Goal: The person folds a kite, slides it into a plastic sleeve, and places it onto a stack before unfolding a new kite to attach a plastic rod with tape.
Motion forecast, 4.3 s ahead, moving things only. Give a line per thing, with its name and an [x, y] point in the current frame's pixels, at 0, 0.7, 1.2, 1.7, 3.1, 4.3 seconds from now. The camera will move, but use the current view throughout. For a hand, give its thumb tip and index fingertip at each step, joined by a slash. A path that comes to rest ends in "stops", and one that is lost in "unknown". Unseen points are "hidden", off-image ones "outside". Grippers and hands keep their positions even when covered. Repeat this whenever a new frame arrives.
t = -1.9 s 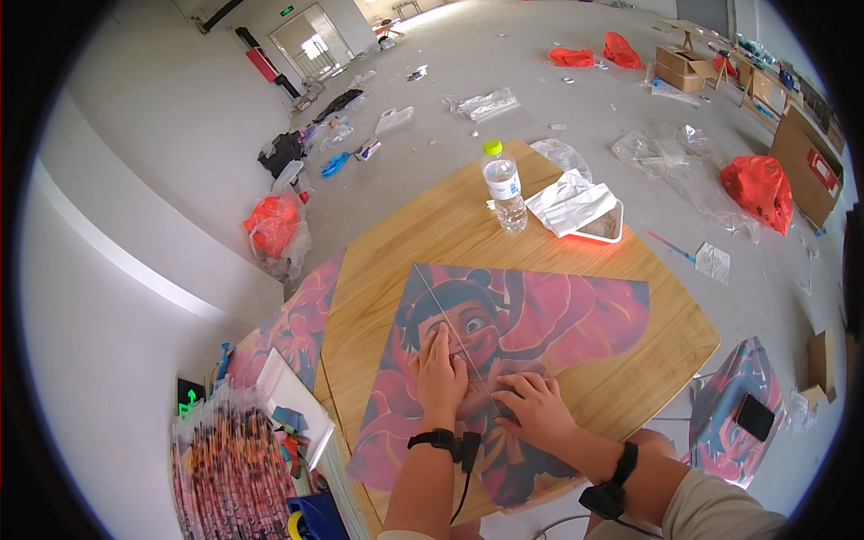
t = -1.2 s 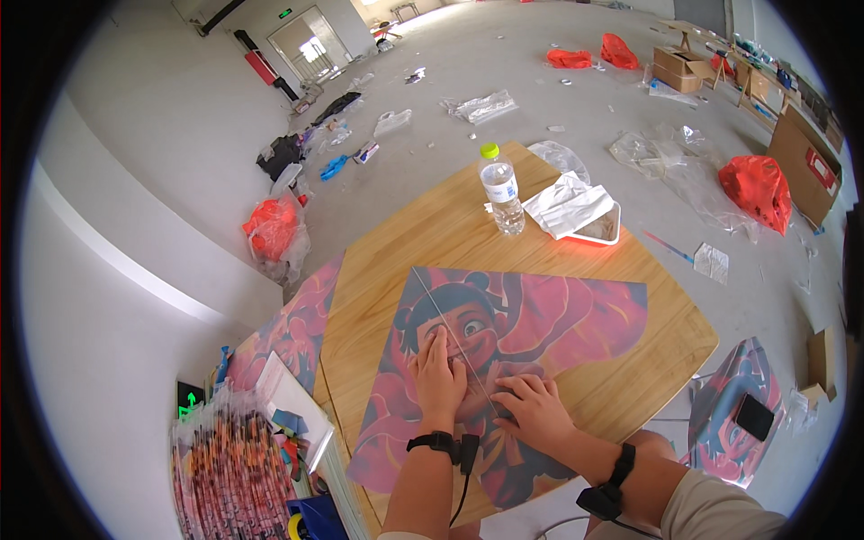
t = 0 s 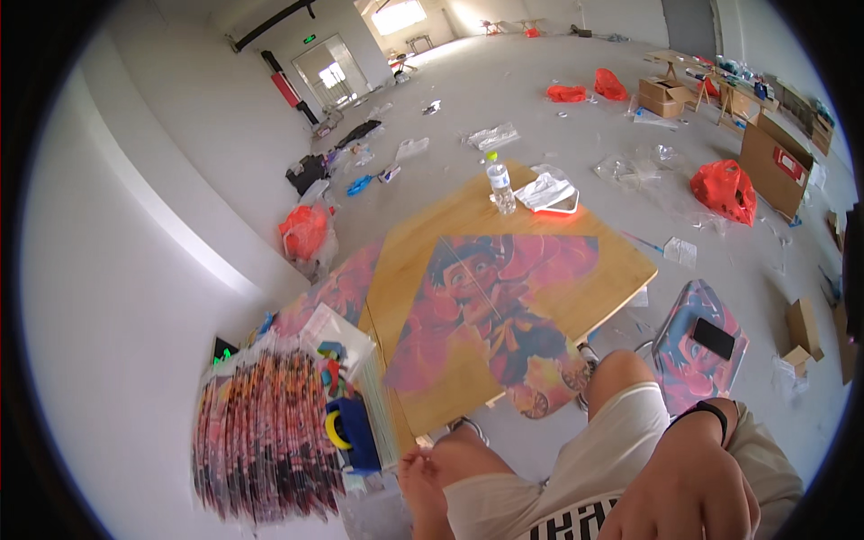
piece of clear tape: hidden hidden [351, 450] [346, 479] hidden hidden
left hand: [420, 459]/[418, 449] [373, 490]/[367, 483] [357, 448]/[355, 449] [321, 470]/[346, 469] outside [526, 452]/[528, 431]

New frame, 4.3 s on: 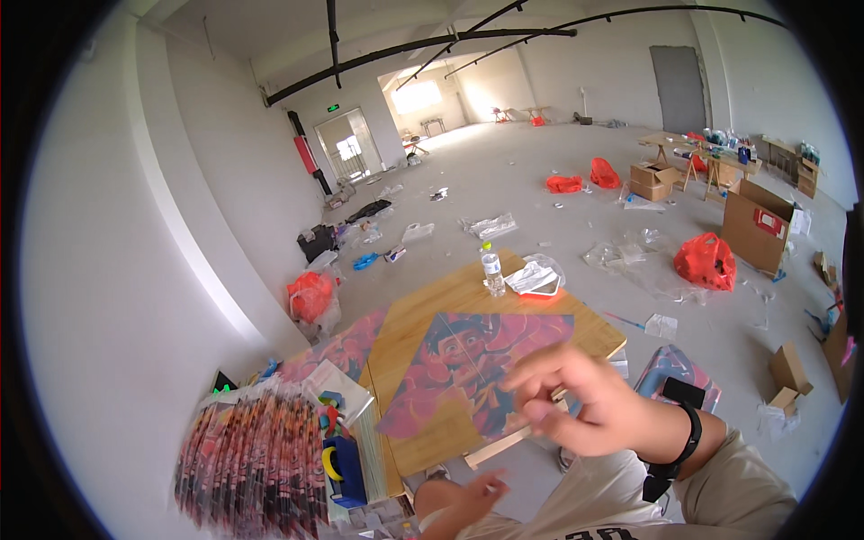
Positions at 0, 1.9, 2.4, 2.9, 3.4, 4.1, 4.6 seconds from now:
piece of clear tape: hidden [365, 414] [346, 357] [386, 398] [438, 431] [390, 425] [371, 417]
left hand: [503, 490]/[505, 473] [370, 422]/[351, 412] [355, 367]/[334, 352] [383, 404]/[357, 387] [432, 437]/[417, 423] [391, 430]/[362, 417] [362, 419]/[346, 410]
right hand: [531, 408]/[520, 377] [516, 515]/[511, 514] [528, 500]/[520, 496] [537, 466]/[530, 482] [530, 480]/[526, 482] [548, 462]/[547, 457] [570, 455]/[565, 463]

